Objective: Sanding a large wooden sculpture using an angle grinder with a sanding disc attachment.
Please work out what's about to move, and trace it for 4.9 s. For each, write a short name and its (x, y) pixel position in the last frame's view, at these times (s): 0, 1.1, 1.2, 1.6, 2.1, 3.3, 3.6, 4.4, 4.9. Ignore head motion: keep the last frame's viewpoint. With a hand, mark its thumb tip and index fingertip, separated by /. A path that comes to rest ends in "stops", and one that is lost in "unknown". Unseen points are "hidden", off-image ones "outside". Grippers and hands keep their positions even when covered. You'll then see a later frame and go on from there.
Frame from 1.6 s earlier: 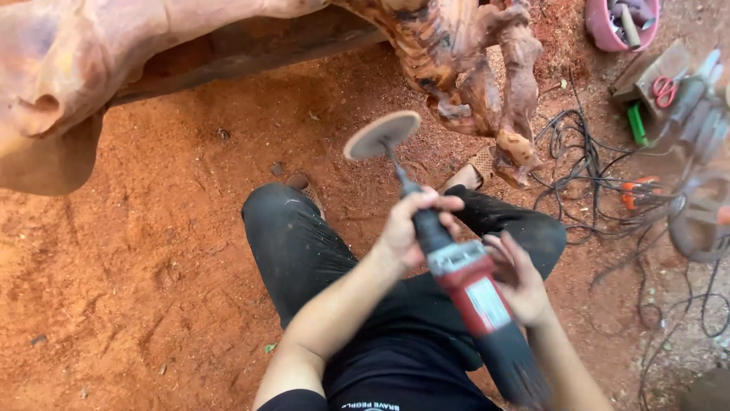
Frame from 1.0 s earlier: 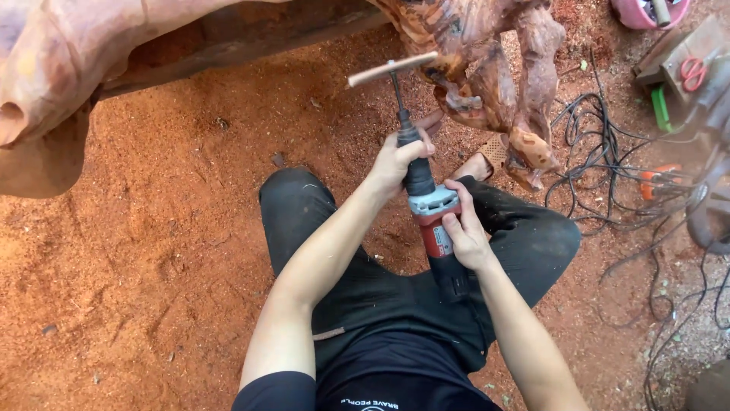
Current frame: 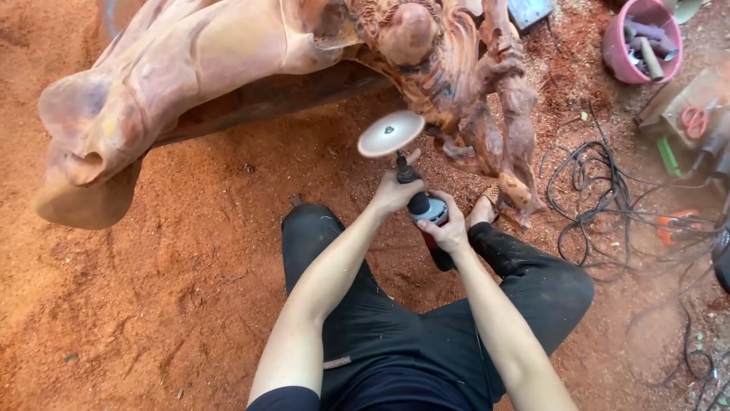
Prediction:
red and black grinder with sanding disc: (425, 209) (433, 206) (436, 207) (441, 207) (425, 208) (438, 238) (443, 241) (440, 229) (436, 215)
left hand: (432, 182)/(430, 178) (437, 183)/(438, 176) (440, 182)/(440, 175) (445, 185)/(446, 177) (425, 170)/(427, 167) (434, 188)/(432, 192) (439, 187)/(436, 193) (433, 180)/(431, 184) (430, 166)/(427, 171)
right hand: (414, 222)/(430, 189) (426, 222)/(439, 190) (428, 223)/(441, 190) (433, 223)/(449, 190) (418, 216)/(435, 188) (452, 246)/(452, 225) (459, 249)/(460, 228) (454, 237)/(454, 217) (446, 217)/(444, 199)

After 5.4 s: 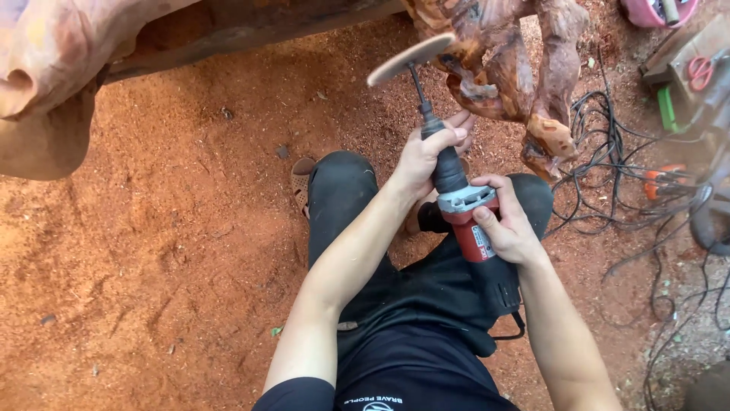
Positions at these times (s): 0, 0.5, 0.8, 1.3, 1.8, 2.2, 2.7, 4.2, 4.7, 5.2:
red and black grinder with sanding disc: (463, 198) (476, 199) (475, 201) (484, 197) (480, 198) (472, 195) (466, 186) (476, 189) (489, 175) (483, 178)
left hand: (466, 131)/(464, 137) (480, 132)/(476, 138) (474, 139)/(472, 136) (480, 135)/(476, 140) (474, 142)/(472, 148) (466, 141)/(464, 147) (456, 133)/(455, 138) (472, 124)/(469, 130) (497, 103)/(483, 107) (479, 114)/(473, 112)
right hand: (478, 205)/(477, 178) (492, 209)/(490, 180) (492, 220)/(492, 180) (497, 288)/(519, 226) (496, 284)/(514, 225) (488, 280)/(503, 221) (484, 270)/(495, 209) (492, 292)/(509, 220) (485, 279)/(518, 210) (494, 285)/(515, 211)

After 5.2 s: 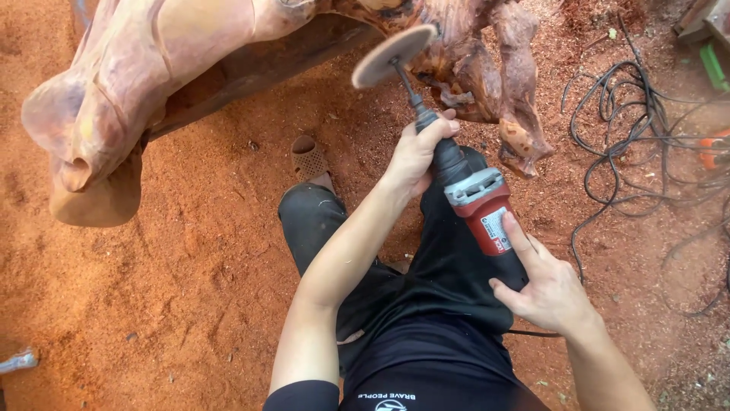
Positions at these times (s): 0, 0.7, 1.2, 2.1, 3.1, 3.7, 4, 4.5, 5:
red and black grinder with sanding disc: (470, 186) (464, 174) (452, 179) (456, 165) (420, 157) (424, 143) (420, 137) (422, 132) (422, 132)
left hand: (457, 127)/(454, 125) (458, 109)/(448, 111) (438, 122)/(433, 121) (460, 101)/(447, 106) (400, 97)/(406, 104) (406, 87)/(412, 96) (398, 79)/(403, 90) (394, 75)/(396, 82) (399, 79)/(402, 88)
right hand: (494, 286)/(505, 214) (478, 274)/(498, 205) (476, 280)/(483, 207) (462, 256)/(484, 193) (448, 242)/(450, 181) (455, 232)/(456, 166) (457, 225)/(455, 161) (460, 218)/(456, 154) (459, 216)/(454, 152)

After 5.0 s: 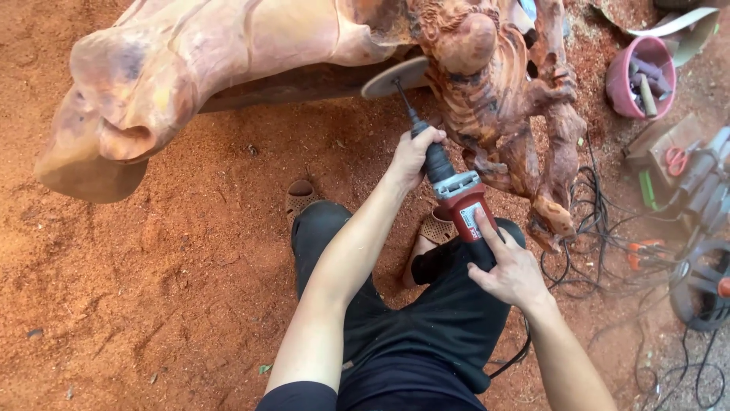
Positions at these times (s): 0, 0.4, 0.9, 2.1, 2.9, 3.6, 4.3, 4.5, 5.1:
red and black grinder with sanding disc: (454, 184) (448, 183) (450, 186) (458, 197) (450, 210) (459, 217) (458, 211) (463, 219) (453, 215)
left hand: (447, 132)/(445, 140) (441, 134)/(441, 135) (446, 135)/(446, 140) (451, 147)/(449, 153) (450, 161)/(457, 159) (456, 165)/(457, 165) (453, 165)/(451, 168) (458, 174)/(455, 173) (453, 170)/(455, 170)
right hand: (469, 269)/(478, 209) (468, 267)/(473, 208) (466, 270)/(474, 212) (470, 282)/(479, 227) (455, 290)/(467, 237) (464, 294)/(477, 243) (465, 293)/(477, 238) (468, 299)/(481, 247) (457, 295)/(469, 246)

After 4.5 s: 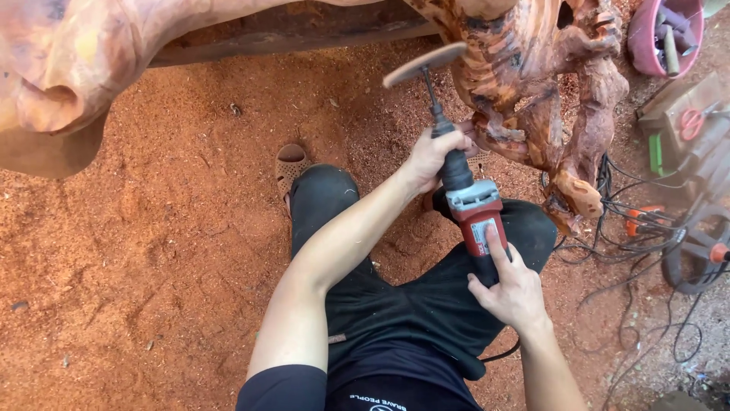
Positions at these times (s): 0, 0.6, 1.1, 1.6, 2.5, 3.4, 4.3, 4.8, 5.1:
red and black grinder with sanding disc: (470, 194) (460, 189) (462, 181) (475, 218) (400, 137) (414, 160) (390, 139) (365, 146) (355, 155)
left hand: (468, 143)/(464, 142) (462, 139)/(464, 138) (460, 133)/(465, 124) (480, 167)/(473, 161) (386, 63)/(385, 77) (395, 96)/(395, 108) (369, 65)/(370, 67) (332, 72)/(324, 54) (320, 79)/(321, 84)
right hand: (472, 277)/(489, 224) (459, 273)/(476, 223) (469, 273)/(482, 215) (467, 307)/(495, 254) (424, 237)/(430, 162) (444, 247)/(444, 174) (423, 232)/(422, 155) (407, 236)/(399, 158) (402, 241)/(391, 166)

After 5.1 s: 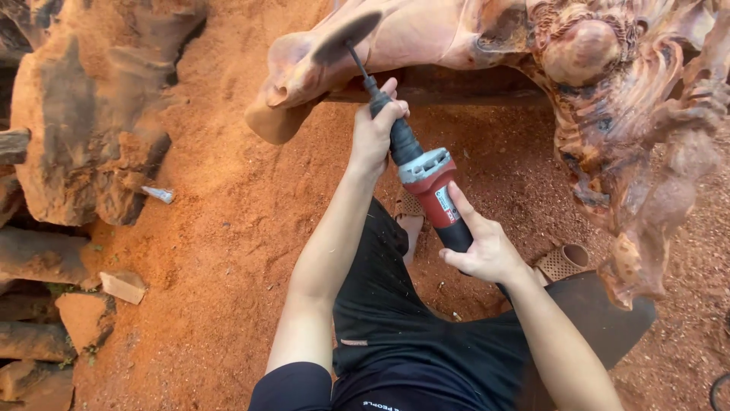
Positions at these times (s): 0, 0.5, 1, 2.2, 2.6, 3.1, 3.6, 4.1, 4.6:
red and black grinder with sanding disc: (421, 166) (409, 176) (386, 186) (353, 96) (367, 14) outside outside outside outside
left hand: (405, 106)/(409, 111) (384, 116)/(372, 98) (358, 120)/(361, 106) (336, 59)/(347, 73) (334, 12)/(337, 22) (323, 0)/(330, 19) outside outside outside/(358, 23)
right hand: (445, 254)/(452, 186) (444, 263)/(441, 191) (430, 287)/(424, 203) (368, 173)/(389, 80) outside outside outside outside outside

